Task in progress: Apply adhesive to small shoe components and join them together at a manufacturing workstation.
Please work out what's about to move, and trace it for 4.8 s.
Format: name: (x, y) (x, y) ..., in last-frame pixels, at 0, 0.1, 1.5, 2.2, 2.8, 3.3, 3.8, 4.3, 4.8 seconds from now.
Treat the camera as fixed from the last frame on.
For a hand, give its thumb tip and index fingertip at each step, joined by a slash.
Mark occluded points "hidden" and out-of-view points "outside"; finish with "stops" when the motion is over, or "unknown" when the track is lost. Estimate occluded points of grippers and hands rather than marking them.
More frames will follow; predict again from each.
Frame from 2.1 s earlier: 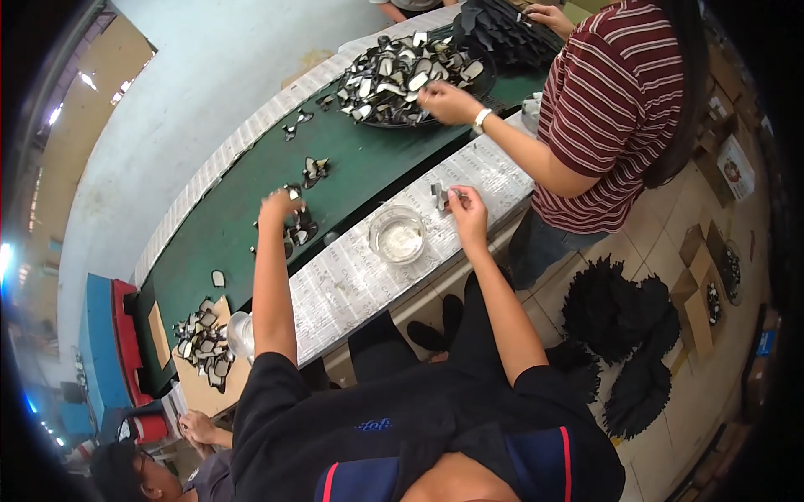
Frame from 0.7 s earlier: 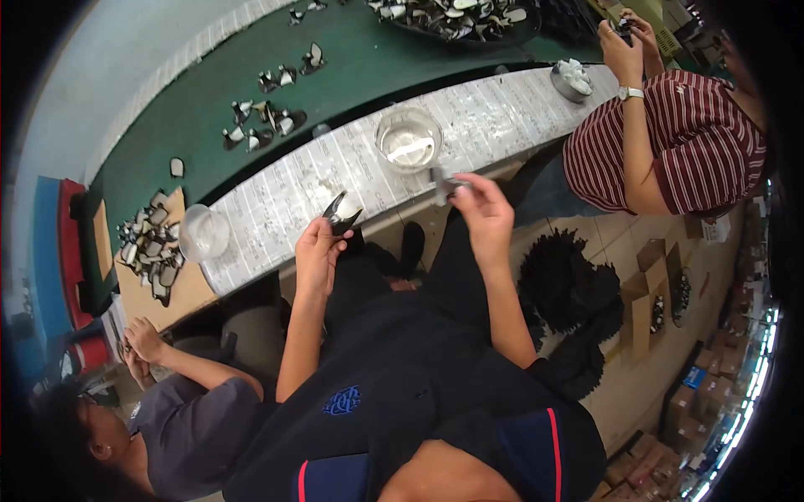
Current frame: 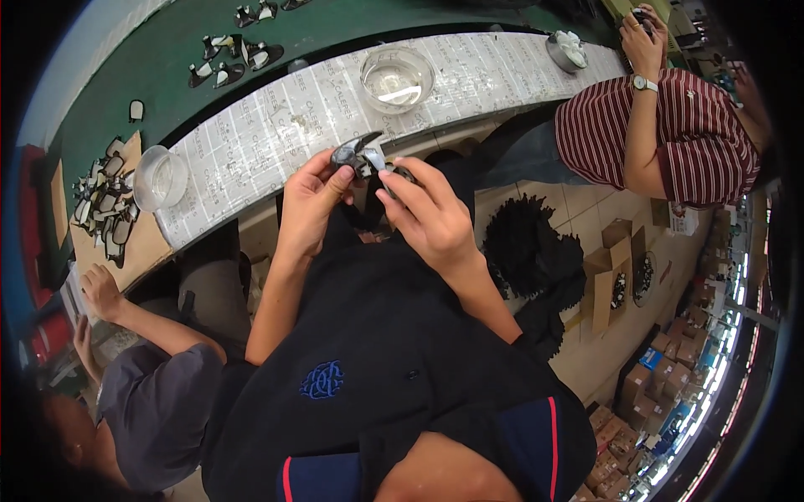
metal binder clip with white pad: (378, 161) (377, 162) (403, 148) (390, 160) (402, 154) (456, 95) (447, 56) (434, 52) (440, 55)
small black shoe piece with white lining: (352, 152) (352, 152) (367, 159) (365, 155) (366, 158) (360, 156) outside hidden hidden
small black shoe piece with white lining: (227, 74) (227, 74) (227, 74) (227, 74) (227, 74) (227, 74) (236, 68) (245, 61) (253, 55)
left hand: (349, 169)/(352, 151) (349, 169)/(353, 151) (360, 172)/(362, 158) (350, 163)/(362, 158) (350, 162)/(362, 160) (337, 157)/(350, 160) (236, 20)/(231, 9) unknown
right hand: (386, 196)/(390, 175) (387, 196)/(390, 175) (411, 174)/(413, 154) (399, 188)/(403, 167) (412, 179)/(414, 158) (469, 100)/(473, 90) (459, 59)/(454, 55) (448, 55)/(445, 53) (454, 54)/(449, 52)

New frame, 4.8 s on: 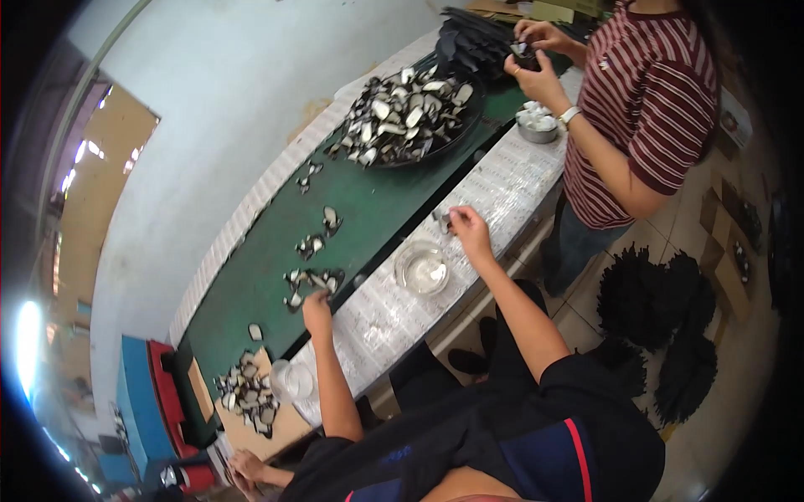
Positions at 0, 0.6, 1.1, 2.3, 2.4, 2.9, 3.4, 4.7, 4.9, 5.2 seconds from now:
metal binder clip with white pad: (443, 220) (441, 217) (435, 309) (411, 353) (411, 354) (421, 345) (412, 346) (411, 348) (413, 347) (426, 336)
small black shoe piece with white lining: (318, 290) (365, 311) (394, 336) (412, 341) (413, 340) (418, 342) (420, 341) stops
left hand: (323, 297)/(322, 291) (366, 318)/(347, 301) (392, 350)/(376, 335) (405, 357)/(409, 343) (405, 357)/(410, 343) (407, 357)/(412, 343) (412, 355)/(417, 343) (402, 351)/(411, 341) stops
right hand: (451, 213)/(449, 212) (453, 208)/(449, 207) (449, 310)/(446, 297) (428, 367)/(419, 357) (428, 366)/(420, 355) (438, 350)/(431, 337) (429, 353)/(420, 343) (424, 357)/(419, 344) (426, 354)/(422, 341) (438, 345)/(435, 331)

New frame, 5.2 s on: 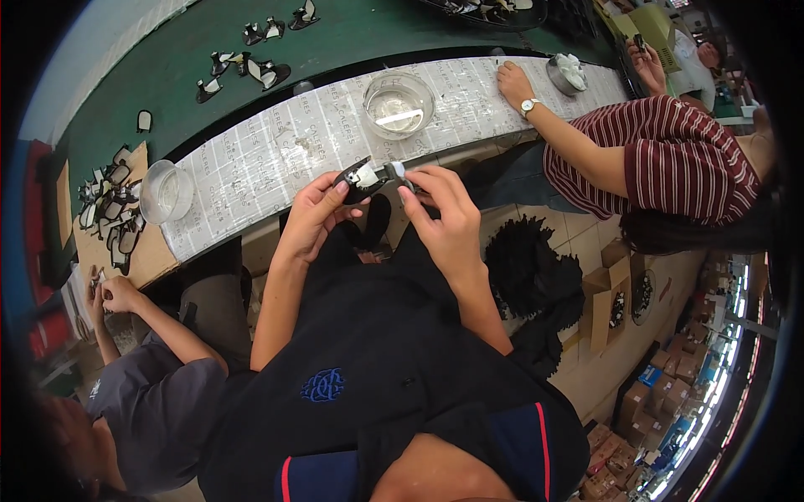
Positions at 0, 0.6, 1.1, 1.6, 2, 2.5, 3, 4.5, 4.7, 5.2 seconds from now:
metal binder clip with white pad: (398, 174) (433, 123) (442, 86) (433, 84) (443, 87) (439, 86) (442, 86) (450, 114) (375, 163) (359, 181)
small black shoe piece with white lining: (254, 69) hidden hidden hidden (250, 75) (228, 89) (296, 155) (321, 169) (335, 176) (342, 175)
right hand: (407, 192)/(413, 173) (447, 128)/(450, 119) (456, 89)/(453, 86) (453, 87)/(449, 84) (460, 89)/(456, 86) (456, 88)/(453, 86) (459, 88)/(456, 86) (469, 117)/(467, 109) (386, 189)/(395, 172) (365, 212)/(371, 195)

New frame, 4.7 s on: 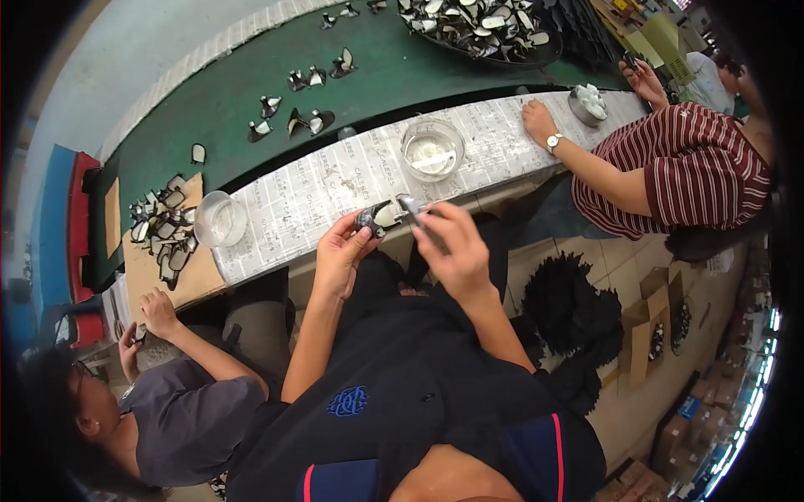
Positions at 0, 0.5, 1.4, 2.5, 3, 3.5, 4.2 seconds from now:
metal binder clip with white pad: (411, 207) (398, 224) (413, 220) (433, 205) (426, 209) (406, 218) (429, 208)
small black shoe piece with white lining: (377, 218) (382, 218) (386, 219) (395, 221) stops
left hand: (367, 230)/(366, 211) (376, 228)/(378, 212) (378, 227)/(379, 211) (381, 228)/(385, 214) (377, 224)/(386, 215) stops
right hand: (422, 230)/(428, 215) (403, 251)/(408, 236) (429, 237)/(432, 221) (440, 220)/(446, 205) (436, 222)/(441, 206) (413, 236)/(416, 217) (437, 223)/(441, 206)

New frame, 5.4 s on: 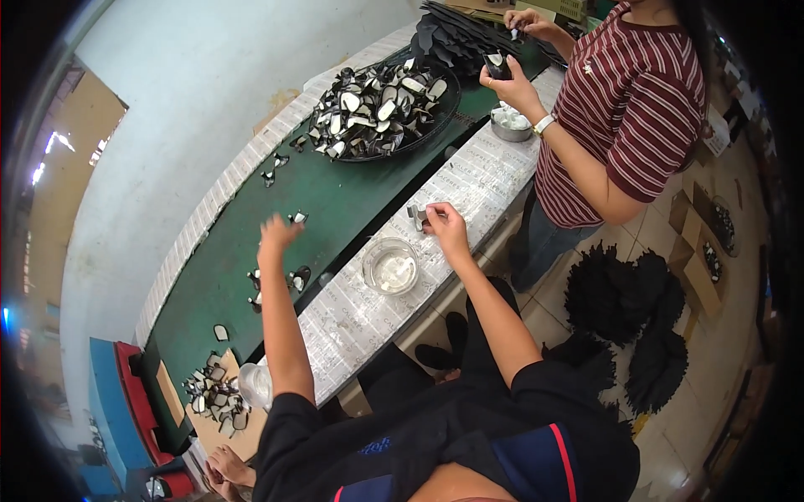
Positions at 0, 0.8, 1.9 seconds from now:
metal binder clip with white pad: (417, 216) (422, 212) (381, 331)
small black shoe piece with white lining: (300, 279) (328, 317) (378, 333)
left hand: (305, 225)/(280, 215) (332, 318)/(317, 311) (370, 342)/(371, 333)
right hand: (432, 208)/(429, 208) (433, 204)/(431, 204) (396, 343)/(390, 333)

